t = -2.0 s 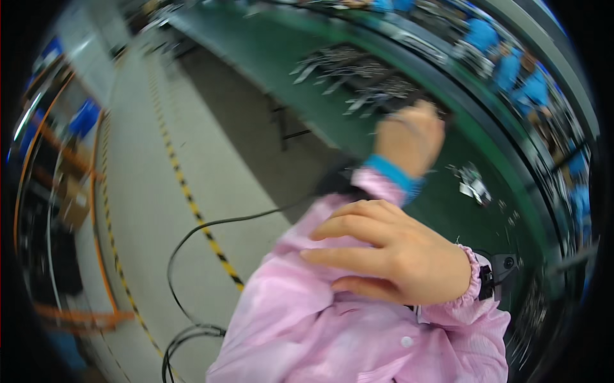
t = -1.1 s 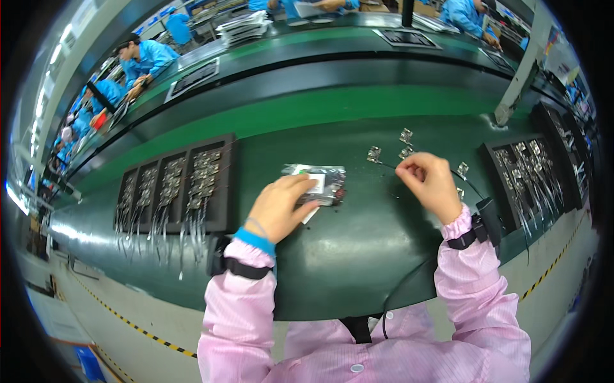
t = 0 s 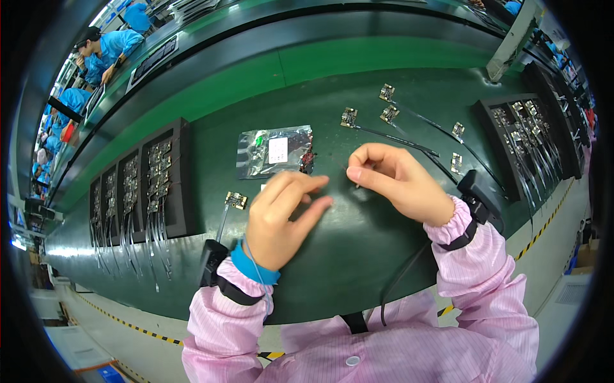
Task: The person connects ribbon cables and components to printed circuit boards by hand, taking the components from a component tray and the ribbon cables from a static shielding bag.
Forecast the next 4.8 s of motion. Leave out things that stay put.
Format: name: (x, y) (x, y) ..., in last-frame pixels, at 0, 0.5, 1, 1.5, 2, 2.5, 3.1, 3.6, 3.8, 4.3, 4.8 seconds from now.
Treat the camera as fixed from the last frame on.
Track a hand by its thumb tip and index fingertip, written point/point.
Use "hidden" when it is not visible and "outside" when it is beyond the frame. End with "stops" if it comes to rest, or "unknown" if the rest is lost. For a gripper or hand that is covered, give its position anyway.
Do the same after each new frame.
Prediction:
small circuit board with ribbon cable: (349, 117) (349, 117) (353, 124) (351, 144) (350, 151) (334, 167) (305, 188) (299, 192) (301, 193) (302, 196) (311, 204)
thin wire with small black component: (353, 182) (352, 193) (351, 195) (348, 194) (348, 195) (341, 198) (335, 205) (336, 208) (337, 210) (335, 213) (335, 201)
left hand: (326, 202)/(323, 182) (329, 205)/(328, 197) (331, 212)/(329, 201) (324, 204)/(325, 197) (325, 206)/(325, 198) (325, 189)/(309, 152) (306, 189)/(309, 176) (305, 192)/(309, 183) (308, 194)/(311, 185) (314, 198)/(316, 188) (329, 206)/(326, 200)
right hand: (352, 176)/(351, 179) (373, 144)/(377, 131) (380, 144)/(385, 139) (377, 149)/(378, 147) (369, 158)/(370, 149) (352, 178)/(355, 171) (345, 207)/(344, 200) (345, 211)/(344, 200) (345, 212)/(343, 204) (342, 214)/(343, 208) (340, 202)/(341, 195)

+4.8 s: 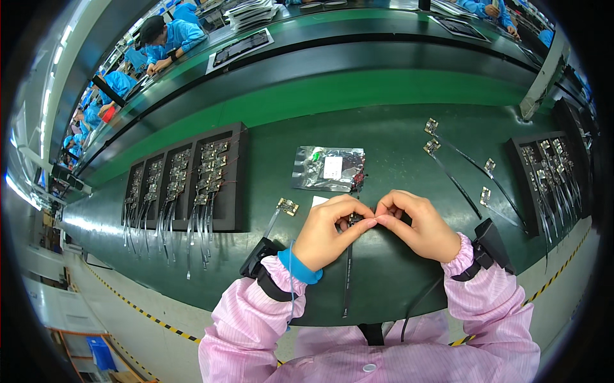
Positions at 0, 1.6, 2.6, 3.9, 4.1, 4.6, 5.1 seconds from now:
small circuit board with ribbon cable: (355, 219) (358, 211) (359, 214) (361, 220) (361, 227) (380, 198) (372, 207)
thin wire with small black component: (377, 219) (377, 211) (375, 215) (375, 221) (377, 234) (388, 216) (376, 229)
left hand: (372, 222)/(369, 217) (366, 215)/(368, 198) (366, 217)/(368, 202) (366, 224)/(368, 208) (364, 236)/(372, 200) (350, 226)/(361, 209) (358, 229)/(366, 218)
right hand: (382, 220)/(383, 214) (387, 215)/(391, 208) (387, 220)/(389, 213) (382, 222)/(383, 217) (384, 232)/(384, 231) (393, 211)/(389, 215) (383, 222)/(379, 223)

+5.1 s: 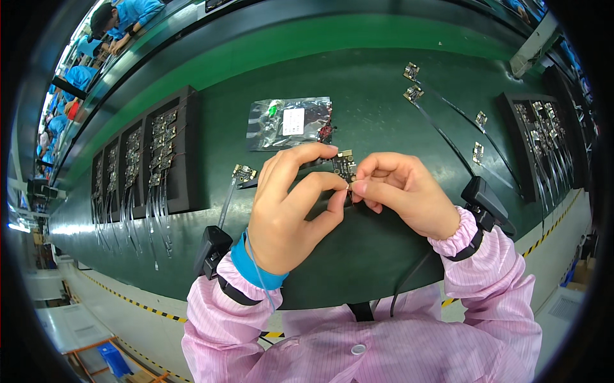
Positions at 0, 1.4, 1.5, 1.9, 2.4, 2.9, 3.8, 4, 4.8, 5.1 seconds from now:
small circuit board with ribbon cable: (244, 173) hidden hidden (241, 208) (206, 168) stops
small circuit board with ribbon cable: (344, 167) (358, 166) (371, 161) (389, 220) (329, 214) (280, 195) stops
small circuit board with ribbon cable: (413, 93) (413, 93) (413, 93) (413, 93) (413, 93) (413, 93) (413, 93) (413, 93) (405, 105) (390, 108)
thin wire with small black component: (351, 193) (356, 191) (366, 186) (398, 191) (356, 210) (323, 212) stops
thin wire with small black component: hidden hidden hidden hidden hidden (323, 146) (378, 156) (385, 161) (385, 161) (375, 155)
silver static shielding bag with label: (290, 123) (290, 123) (290, 123) (290, 123) (290, 123) (294, 117) (276, 109) stops
left hand: (329, 195)/(337, 182) (314, 191)/(318, 143) (282, 174)/(276, 112) (259, 253)/(255, 222) (293, 246)/(299, 207) (250, 228)/(232, 193) (327, 158)/(311, 114) (359, 146)/(357, 118) (341, 151)/(349, 136) (359, 154)/(358, 133)
right hand: (359, 186)/(355, 187) (361, 184)/(366, 186) (374, 177)/(378, 175) (400, 210)/(404, 202) (352, 207)/(355, 200) (337, 134)/(345, 126) (402, 147)/(407, 140) (427, 112)/(434, 108) (416, 116)/(419, 112) (402, 125)/(405, 119)

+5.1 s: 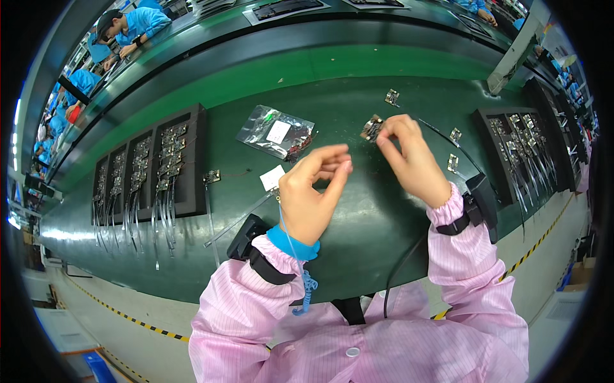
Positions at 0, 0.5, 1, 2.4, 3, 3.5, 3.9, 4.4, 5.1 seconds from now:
small circuit board with ribbon cable: (372, 127) (316, 149) (331, 165) (337, 164) (337, 164) (336, 167) (335, 171) (339, 177) (340, 193)
thin wire with small black component: (359, 165) (349, 160) (350, 164) (354, 165) (354, 164) (353, 166) (352, 172) (353, 179) (356, 197)
left hand: (347, 165)/(345, 148) (320, 151)/(318, 133) (335, 170)/(336, 167) (340, 170)/(339, 155) (340, 168)/(341, 154) (342, 169)/(340, 155) (342, 176)/(340, 161) (345, 182)/(345, 169) (346, 200)/(348, 174)
right hand: (384, 142)/(386, 137) (358, 160)/(363, 153) (355, 167)/(362, 161) (362, 168)/(364, 165) (363, 168)/(366, 164) (361, 169)/(364, 165) (359, 173)/(362, 170) (357, 179)/(358, 174) (361, 196)/(356, 197)

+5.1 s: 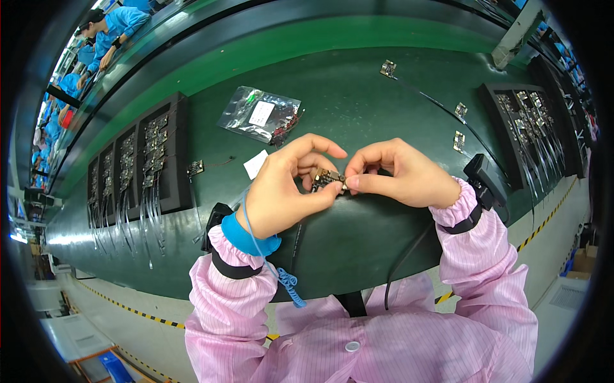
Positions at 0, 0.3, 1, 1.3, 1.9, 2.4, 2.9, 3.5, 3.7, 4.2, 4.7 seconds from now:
small circuit board with ribbon cable: (329, 181) (344, 158) (337, 151) (336, 150) (334, 149) (214, 136) (226, 160) stops
small circuit board with ribbon cable: (388, 68) (388, 68) (388, 68) (388, 68) (388, 68) (388, 68) (387, 73) (379, 85) (376, 89) (249, 120) (265, 122)
thin wire with small black component: (347, 186) (357, 171) (350, 188) (348, 186) (344, 187) hidden hidden hidden hidden hidden hidden
left hand: (337, 187)/(339, 158) (337, 176)/(330, 150) (334, 175)/(335, 163) unknown
right hand: (354, 183)/(349, 184) (363, 168)/(357, 173) (354, 164)/(348, 168) (352, 163)/(347, 167) (351, 163)/(346, 168) (407, 103)/(410, 93) (404, 93)/(409, 85) (392, 96)/(397, 93) (391, 100)/(395, 98) (325, 109)/(334, 108) (320, 119)/(320, 114)

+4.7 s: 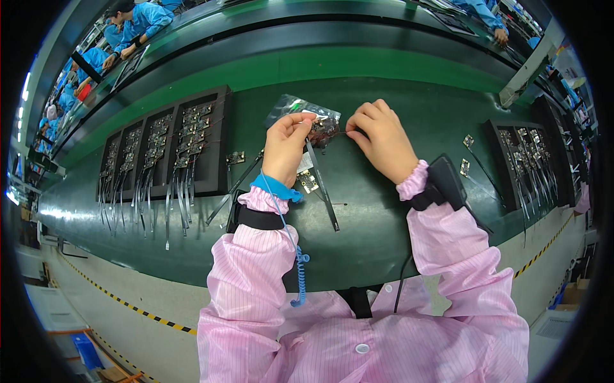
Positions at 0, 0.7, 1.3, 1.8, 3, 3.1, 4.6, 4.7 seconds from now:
small circuit board with ribbon cable: (315, 127) (361, 150) (357, 144) hidden (362, 151) stops
thin wire with small black component: (345, 132) (374, 155) (375, 153) (373, 146) (367, 155) (367, 155) (363, 160) (363, 160)
left hand: (309, 119)/(313, 115) (356, 154)/(358, 140) (352, 149)/(353, 137) unknown
right hand: (355, 134)/(356, 129) (385, 156)/(385, 151) (384, 152)/(377, 148) (380, 149)/(377, 146) (371, 153)/(368, 155) (371, 153)/(368, 155) (368, 159)/(368, 160) (368, 159)/(368, 160)

